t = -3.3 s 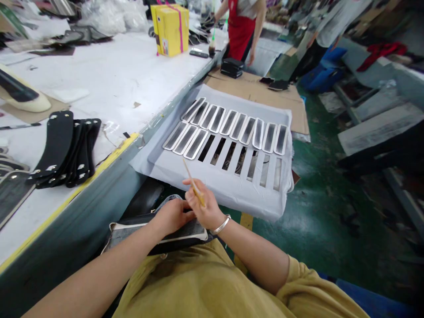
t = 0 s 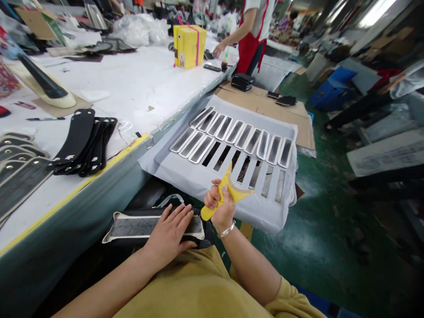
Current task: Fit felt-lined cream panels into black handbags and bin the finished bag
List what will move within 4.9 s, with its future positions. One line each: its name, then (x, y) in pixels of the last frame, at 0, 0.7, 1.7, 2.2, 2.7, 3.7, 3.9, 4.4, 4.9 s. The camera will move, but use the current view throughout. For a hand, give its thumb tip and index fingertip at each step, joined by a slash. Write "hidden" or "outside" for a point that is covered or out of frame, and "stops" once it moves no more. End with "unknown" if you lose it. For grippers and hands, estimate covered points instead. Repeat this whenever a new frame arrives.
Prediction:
yellow forked plastic tool: (225, 191) (213, 204) (223, 193) (219, 186) (207, 186) (212, 186) (191, 195) (204, 178) (248, 176)
right hand: (226, 183)/(217, 182) (202, 212)/(201, 207) (213, 191)/(209, 189) (218, 181)/(209, 187) (201, 181)/(196, 186) (206, 180)/(199, 186) (182, 195)/(184, 197) (202, 174)/(195, 182) (246, 169)/(235, 173)

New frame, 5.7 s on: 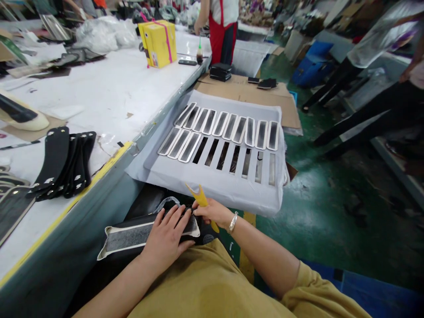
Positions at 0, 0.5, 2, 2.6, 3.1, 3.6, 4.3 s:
yellow forked plastic tool: (203, 202) (201, 201) (215, 239) (207, 231) (205, 231) (204, 231) (201, 231)
left hand: (190, 238)/(190, 212) (190, 238)/(190, 212) (187, 241)/(197, 227) (188, 236)/(190, 208) (188, 235)/(191, 207) (188, 232)/(191, 205) (185, 230)/(190, 205)
right hand: (194, 213)/(194, 209) (195, 213)/(193, 208) (208, 249)/(219, 236) (199, 250)/(209, 226) (197, 249)/(206, 225) (193, 248)/(207, 228) (190, 246)/(206, 231)

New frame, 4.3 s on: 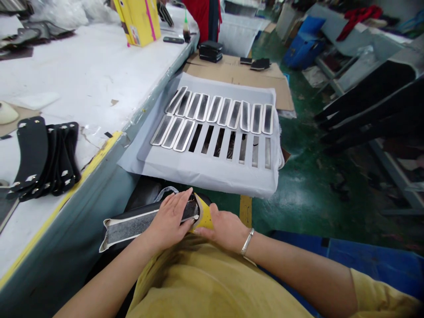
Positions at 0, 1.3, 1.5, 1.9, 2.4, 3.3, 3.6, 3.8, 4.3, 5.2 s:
yellow forked plastic tool: (205, 216) (209, 218) (226, 219) (221, 212) (207, 213) (204, 205) (203, 205) (204, 205) (197, 204) (206, 202)
left hand: (190, 216)/(193, 191) (188, 231)/(191, 191) (190, 229)/(191, 193) (194, 221)/(193, 195) (188, 222)/(192, 196) (187, 223)/(190, 199) (188, 224)/(193, 216) (190, 226)/(194, 219) (190, 225)/(198, 215) (191, 226)/(195, 220)
right hand: (195, 230)/(210, 216) (198, 230)/(212, 217) (216, 231)/(214, 208) (207, 219)/(209, 208) (201, 224)/(206, 210) (199, 219)/(203, 208) (200, 219)/(204, 207) (199, 219)/(204, 208) (198, 220)/(200, 206) (200, 219)/(204, 205)

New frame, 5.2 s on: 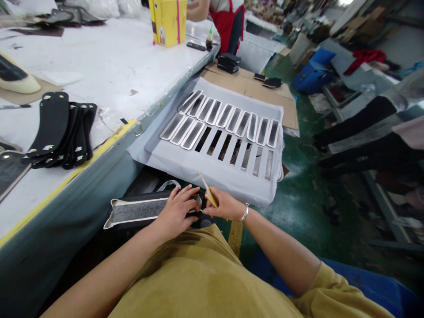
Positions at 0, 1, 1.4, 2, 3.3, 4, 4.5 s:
yellow forked plastic tool: (211, 197) (210, 195) (211, 194) (208, 195) (240, 191) (230, 195) (229, 196)
left hand: (194, 217)/(198, 213) (193, 217)/(198, 212) (195, 216)/(199, 213) (193, 217)/(199, 214) (194, 218)/(198, 201) (194, 219)/(196, 192) (193, 215)/(196, 191)
right hand: (204, 212)/(208, 200) (204, 213)/(206, 200) (203, 212)/(207, 200) (204, 212)/(207, 199) (229, 186)/(226, 186) (222, 188)/(219, 187) unknown

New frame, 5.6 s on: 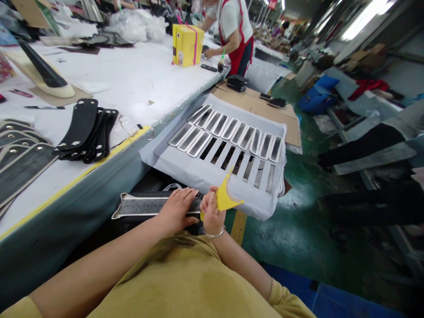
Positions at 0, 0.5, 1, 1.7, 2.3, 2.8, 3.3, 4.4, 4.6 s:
yellow forked plastic tool: (222, 199) (209, 216) (206, 214) (204, 208) (205, 210) (207, 208) (205, 206) (189, 201) (191, 200)
left hand: (195, 219)/(199, 194) (196, 219)/(199, 213) (198, 218)/(200, 206) (197, 216)/(196, 209) (196, 217)/(197, 201) (198, 217)/(198, 201) (197, 216)/(198, 201) (184, 210)/(188, 202) (183, 214)/(187, 206)
right hand: (213, 191)/(212, 190) (208, 219)/(200, 210) (206, 216)/(196, 209) (202, 216)/(198, 208) (206, 215)/(196, 209) (203, 215)/(196, 209) (203, 216)/(198, 208) (199, 214)/(193, 204) (198, 213)/(194, 203)

